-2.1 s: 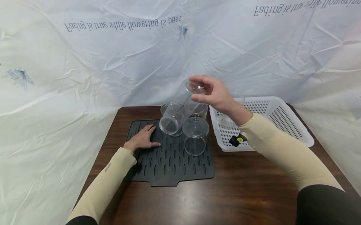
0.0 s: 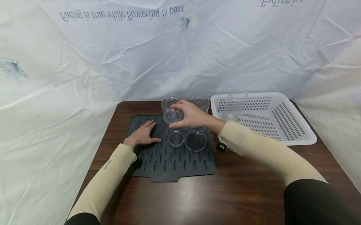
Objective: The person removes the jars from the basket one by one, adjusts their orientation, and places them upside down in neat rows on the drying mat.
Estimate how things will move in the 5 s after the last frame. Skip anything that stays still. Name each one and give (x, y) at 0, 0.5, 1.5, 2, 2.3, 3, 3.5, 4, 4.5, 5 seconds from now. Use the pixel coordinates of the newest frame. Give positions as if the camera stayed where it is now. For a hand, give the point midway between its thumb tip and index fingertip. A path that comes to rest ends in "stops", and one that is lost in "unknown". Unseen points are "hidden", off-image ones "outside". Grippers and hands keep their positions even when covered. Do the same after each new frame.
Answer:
tall clear plastic jar: (233, 108) (233, 108) (233, 108) (233, 108) (233, 108) (233, 108) (233, 108) (234, 107) (235, 106) (240, 103)
right hand: (170, 116) (171, 115) (204, 84) (231, 74) (241, 75) (248, 87) (243, 94) (240, 100) (240, 99) (244, 93)

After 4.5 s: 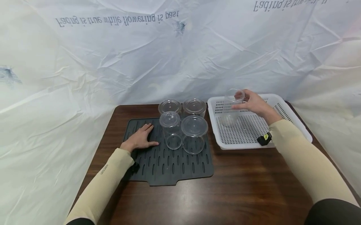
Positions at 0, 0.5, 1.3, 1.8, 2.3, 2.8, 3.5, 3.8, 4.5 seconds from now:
tall clear plastic jar: (232, 108) (236, 104) (242, 93) (237, 88) (226, 84) (209, 85) (198, 95) (200, 95) (206, 94)
left hand: (155, 135) (156, 135) (151, 105) (160, 94) (176, 87) (187, 88) (194, 92) (194, 93) (190, 92)
right hand: (236, 101) (240, 95) (239, 83) (230, 78) (221, 79) (209, 85) (199, 95) (199, 96) (219, 69)

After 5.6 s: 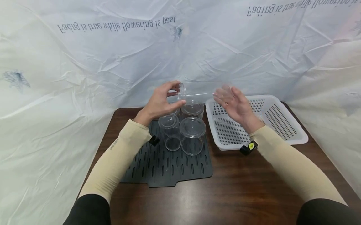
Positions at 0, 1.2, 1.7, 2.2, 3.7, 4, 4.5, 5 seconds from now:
tall clear plastic jar: (203, 94) (215, 89) (213, 99) (205, 116) (197, 152) stops
left hand: (185, 92) (167, 90) (151, 101) (149, 119) (149, 132) unknown
right hand: (229, 85) (241, 78) (240, 83) (223, 99) (194, 144) (193, 146) stops

